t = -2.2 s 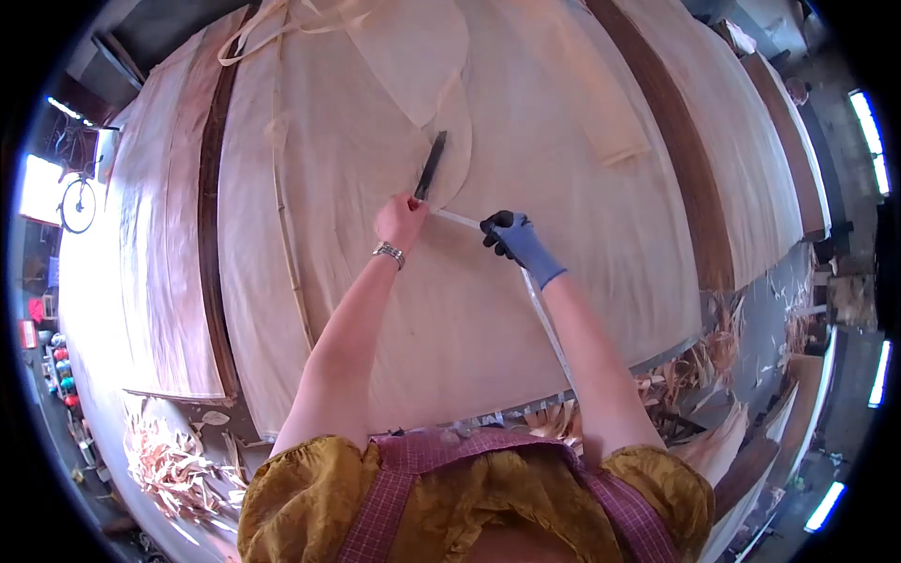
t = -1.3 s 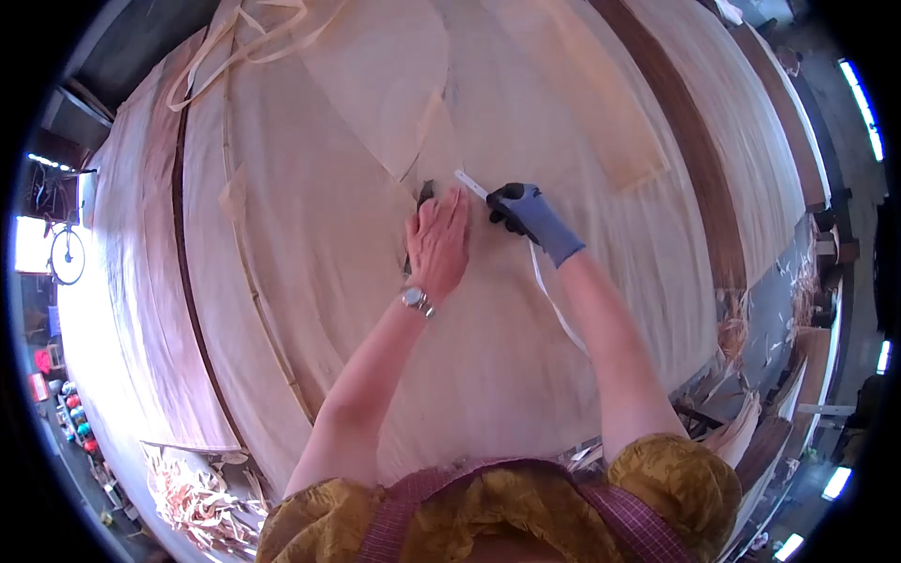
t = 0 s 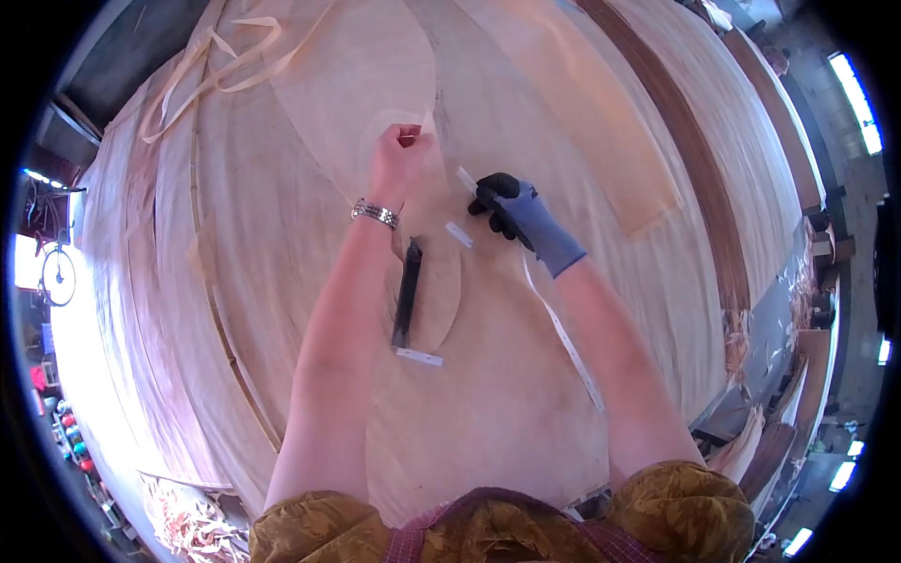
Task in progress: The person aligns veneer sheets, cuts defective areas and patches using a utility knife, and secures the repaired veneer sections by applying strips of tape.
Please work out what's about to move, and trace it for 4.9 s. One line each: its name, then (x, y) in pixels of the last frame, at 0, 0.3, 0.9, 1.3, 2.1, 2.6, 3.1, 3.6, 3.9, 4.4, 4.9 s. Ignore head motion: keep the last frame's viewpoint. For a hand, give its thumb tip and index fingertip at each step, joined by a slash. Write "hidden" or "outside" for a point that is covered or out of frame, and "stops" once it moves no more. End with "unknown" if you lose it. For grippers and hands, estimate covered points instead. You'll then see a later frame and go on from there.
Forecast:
long white tape strip: (528, 273) (530, 273) (534, 272) (534, 272) (535, 272) (534, 271) (534, 270) (535, 273) (535, 275) (510, 208) (505, 201)
left hand: (430, 135)/(418, 132) (413, 117)/(415, 116) (429, 146)/(416, 133) (420, 139)/(399, 126) (418, 133)/(414, 134) (416, 139)/(414, 139) (419, 137)/(416, 139) (370, 112)/(368, 105) (429, 169)/(432, 142) (427, 169)/(424, 146) (425, 167)/(424, 130)
right hand: (483, 190)/(477, 191) (484, 191)/(478, 191) (483, 190)/(477, 190) (482, 189)/(476, 190) (481, 190)/(476, 192) (480, 190)/(475, 191) (480, 189)/(475, 190) (482, 188)/(477, 191) (479, 187)/(476, 192) (450, 133)/(448, 135) (447, 138)/(456, 147)

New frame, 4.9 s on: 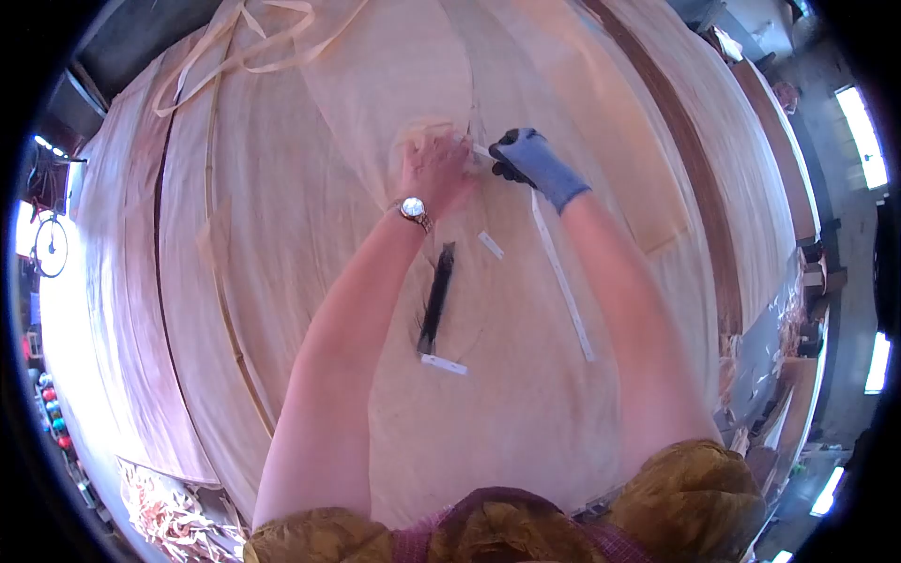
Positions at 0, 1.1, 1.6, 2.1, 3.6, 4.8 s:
black utility knife: (436, 298) (436, 298) (442, 272) (430, 259) (427, 246) (304, 266)
long white tape strip: (538, 215) (448, 212) (455, 197) (455, 200) (447, 216) (460, 230)
left hand: (462, 174)/(465, 136) (425, 236)/(415, 210) (447, 280)/(428, 280) (434, 269)/(421, 259) (433, 254)/(418, 249) (447, 256)/(442, 218)
right hand: (487, 148)/(495, 158) (463, 215)/(459, 219) (469, 205)/(466, 211) (468, 207)/(466, 211) (463, 216)/(461, 222) (461, 225)/(473, 241)

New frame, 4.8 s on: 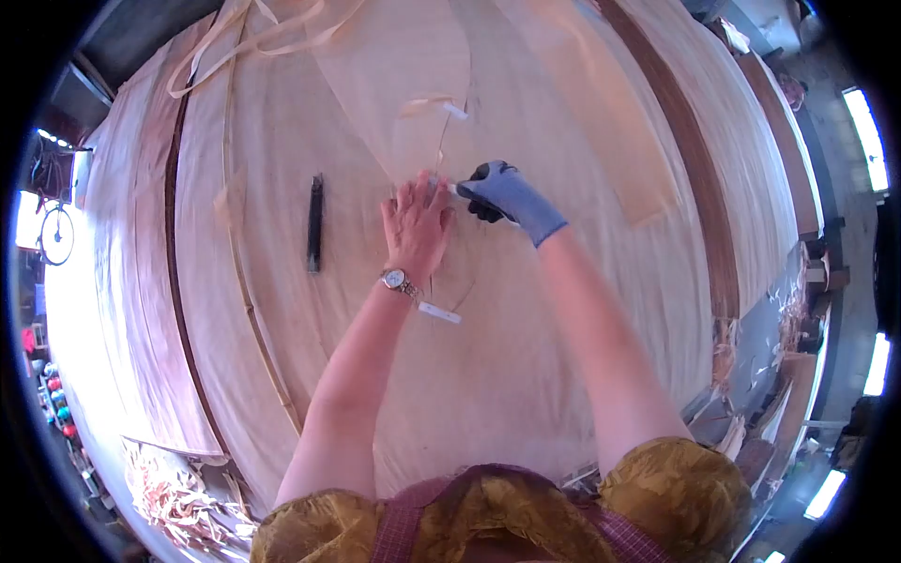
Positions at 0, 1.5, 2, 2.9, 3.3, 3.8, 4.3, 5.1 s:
long white tape strip: (456, 189) (531, 222) (463, 250) (409, 179) (427, 203) (450, 130) (545, 278) (349, 555)
left hand: (444, 213)/(440, 179) (446, 299)/(441, 258) (448, 301)/(440, 256) (371, 173)/(366, 143) (370, 178)/(374, 156) (375, 176)/(376, 155) (378, 176)/(374, 156) (333, 549)/(353, 540)
right hand: (457, 184)/(468, 199) (451, 263)/(469, 252) (471, 270)/(472, 264) (412, 188)/(420, 175) (425, 179)/(419, 209) (484, 138)/(493, 135) (569, 300)/(563, 299) outside

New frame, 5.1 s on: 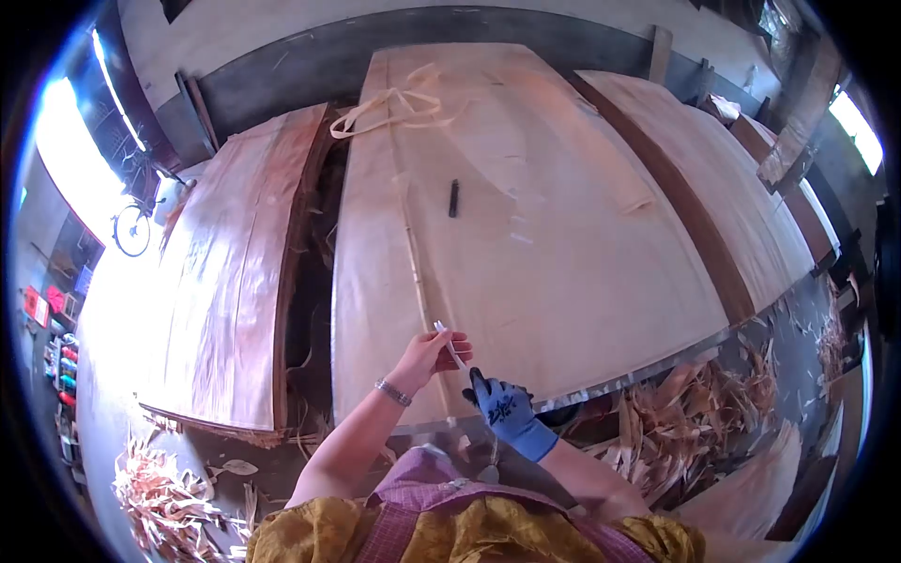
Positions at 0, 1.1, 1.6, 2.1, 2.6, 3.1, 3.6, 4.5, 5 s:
long white tape strip: (455, 353) (242, 235) (297, 148) (372, 115) (402, 103) (422, 75) (413, 97) (465, 83) (500, 103)
tangle of thin veneer ribbons: (390, 110) (390, 110) (390, 110) (390, 110) (400, 90) (367, 53) (371, 54) hidden hidden
veneer offcut with long thin tail: (422, 75) (422, 75) (422, 75) (422, 75) (426, 83) (371, 116) (378, 98) stops
tapered triangular veneer offcut: hidden hidden (360, 125) (360, 125) (360, 123) (373, 89) (378, 79) stops
left hand: (448, 330)/(462, 338) (230, 216)/(244, 221) (292, 137)/(300, 142) (397, 116)/(403, 98) (397, 85)/(405, 84) (381, 57)/(380, 56) (409, 87)/(417, 85) (437, 89)/(445, 88) (488, 96)/(495, 93)
right hand: (470, 397)/(476, 371) (251, 254)/(255, 252) (302, 151)/(303, 154) (371, 114)/(372, 119) (401, 102)/(400, 106) (418, 74)/(419, 77) (408, 96)/(407, 100) (463, 83)/(464, 86) (500, 102)/(504, 103)

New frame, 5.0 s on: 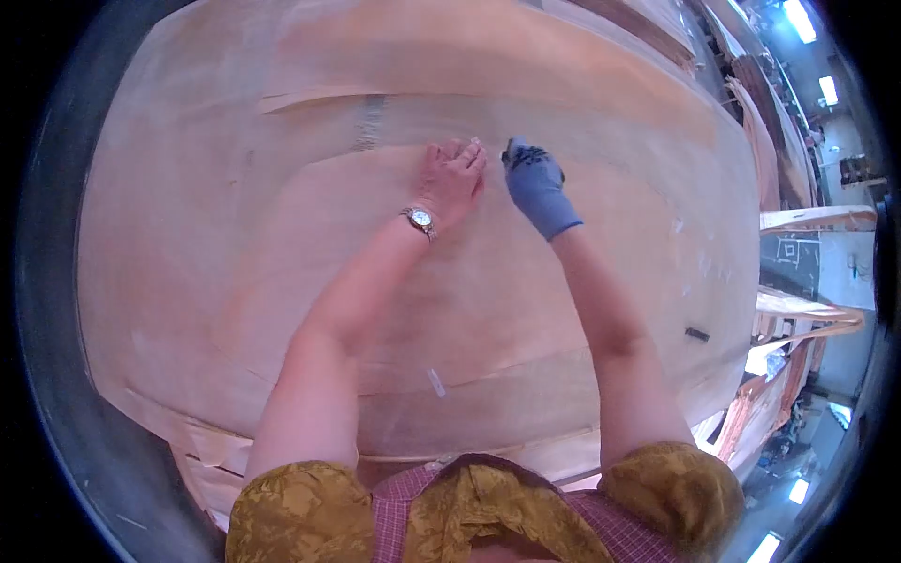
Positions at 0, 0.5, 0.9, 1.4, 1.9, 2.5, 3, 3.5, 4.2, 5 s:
black utility knife: (697, 334) (697, 334) (697, 334) (697, 334) (697, 334) (697, 334) (697, 334) (697, 334) (693, 333) (421, 500)
long white tape strip: (500, 155) (259, 224) (276, 238) (224, 366) (253, 348) (553, 358) hidden hidden hidden hidden
veneer offcut with long thin tail: (351, 467) (351, 467) (351, 467) (351, 467) (351, 467) (351, 467) (351, 467) (351, 467) (371, 489) (291, 530)
left hand: (475, 176)/(481, 153) (272, 279)/(233, 254) (271, 268)/(250, 241) (212, 384)/(191, 371) (252, 388)/(233, 366) (353, 382)/(342, 354) (555, 382)/(565, 361) (567, 375)/(575, 348) (407, 489)/(347, 506) (273, 516)/(278, 496)
right hand: (502, 155)/(510, 149) (258, 228)/(259, 225) (271, 242)/(290, 238) (228, 363)/(231, 363) (249, 348)/(258, 337) (563, 360)/(560, 356) (578, 354)/(583, 340) (678, 333)/(688, 324) (695, 336)/(702, 333) (414, 516)/(407, 494)

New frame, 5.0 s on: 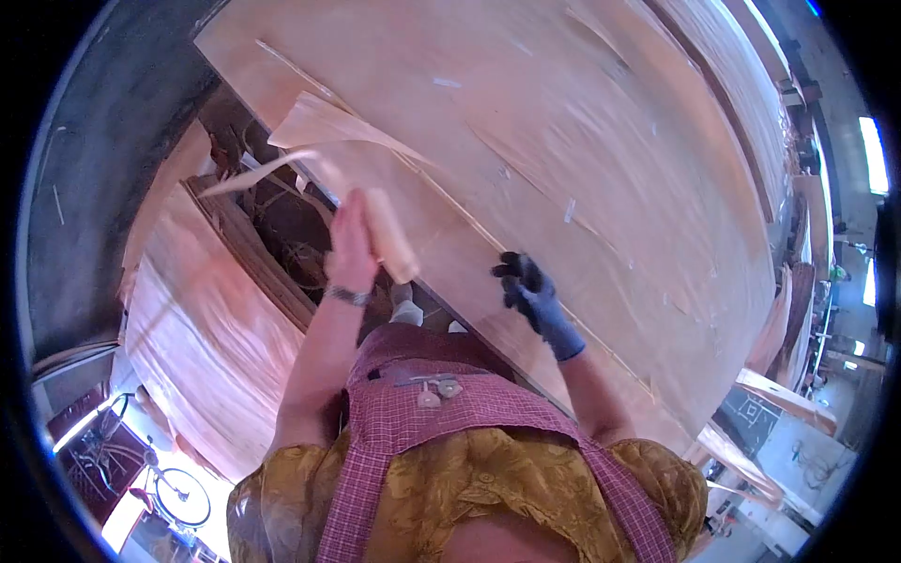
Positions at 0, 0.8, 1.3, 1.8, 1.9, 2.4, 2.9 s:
black utility knife: (518, 267) (582, 162) (511, 165) (480, 160) (471, 158) (535, 210) (481, 143)
veneer offcut with long thin tail: (369, 204) (525, 132) (498, 115) (490, 90) stops
left hand: (349, 188)/(360, 188) (478, 127)/(470, 123) (460, 135)/(446, 134) (460, 147)/(460, 127) (460, 144)/(460, 128) (482, 160)/(462, 129) (480, 159)/(465, 122)
right hand: (507, 274)/(504, 258) (568, 167)/(581, 163) (504, 177)/(512, 175) (482, 173)/(489, 166) (474, 170)/(486, 163) (544, 218)/(548, 213) (492, 146)/(490, 141)

